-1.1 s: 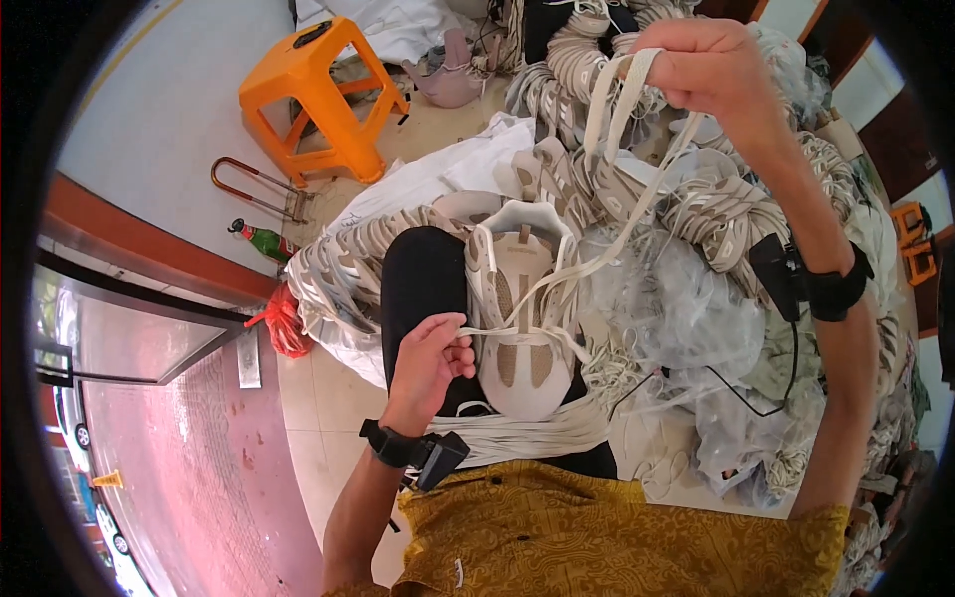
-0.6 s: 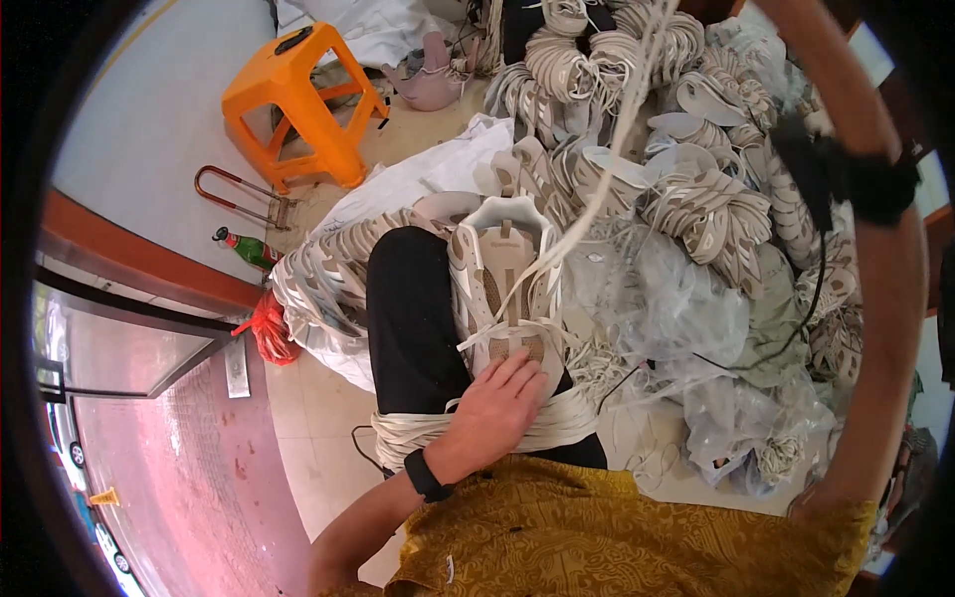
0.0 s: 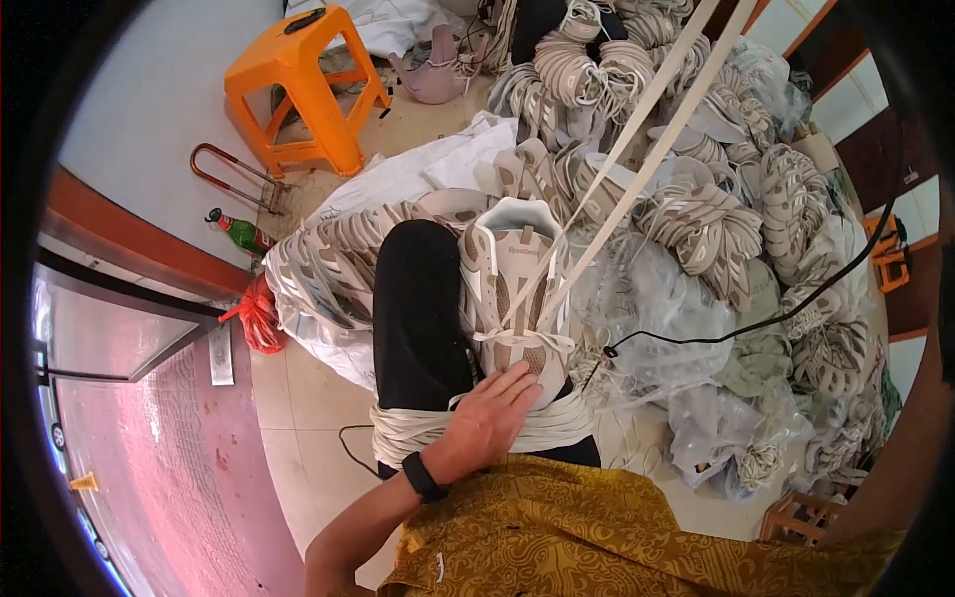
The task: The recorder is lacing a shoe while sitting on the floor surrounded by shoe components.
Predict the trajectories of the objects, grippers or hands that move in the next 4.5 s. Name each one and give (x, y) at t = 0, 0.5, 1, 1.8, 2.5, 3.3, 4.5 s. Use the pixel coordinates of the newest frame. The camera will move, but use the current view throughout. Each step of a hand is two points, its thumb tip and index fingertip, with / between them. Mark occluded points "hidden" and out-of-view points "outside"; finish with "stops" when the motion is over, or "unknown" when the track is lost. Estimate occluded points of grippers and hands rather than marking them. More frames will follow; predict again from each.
flat cream shoelace: (582, 264) (587, 283) (583, 286) (580, 250) (515, 310) (502, 315) (524, 312)
right hand: (730, 105)/(722, 99) (789, 152)/(786, 146) (836, 179)/(835, 173) (870, 211)/(872, 207) (839, 191)/(843, 177) (537, 312)/(526, 304) (645, 286)/(648, 288)

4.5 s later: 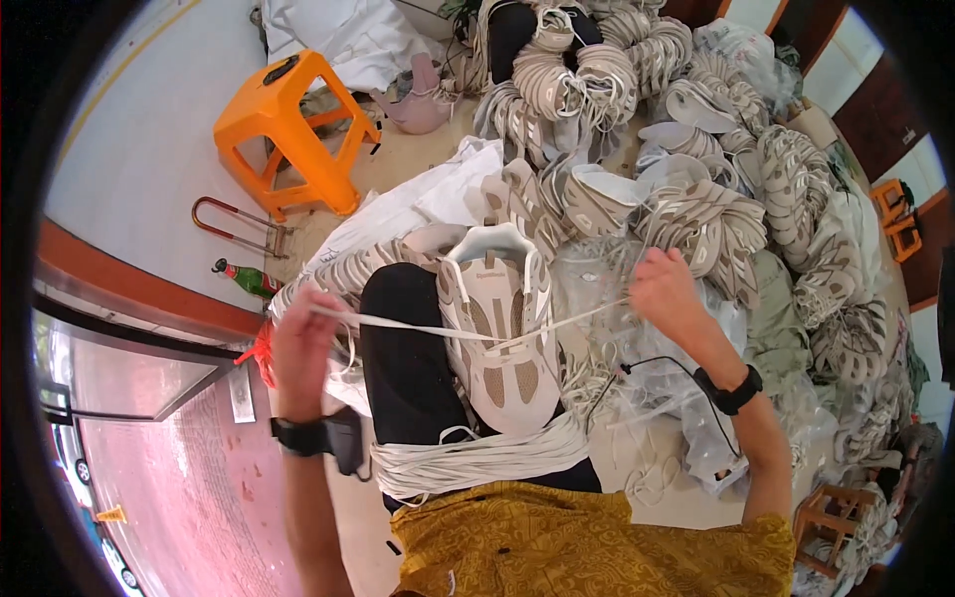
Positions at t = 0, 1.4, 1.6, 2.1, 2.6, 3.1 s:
flat cream shoelace: (504, 343) (524, 377) (461, 365) (476, 365) (482, 358) (496, 361)
left hand: (302, 300)/(319, 292) (93, 429)/(83, 422) (142, 389)/(143, 375) (461, 349)/(459, 347) (464, 363)/(464, 352) (463, 351)/(460, 341)
right hand: (635, 300)/(640, 301) (941, 347)/(940, 338) (862, 240)/(863, 219) (492, 344)/(485, 340) (487, 348)/(481, 344) (529, 351)/(526, 349)

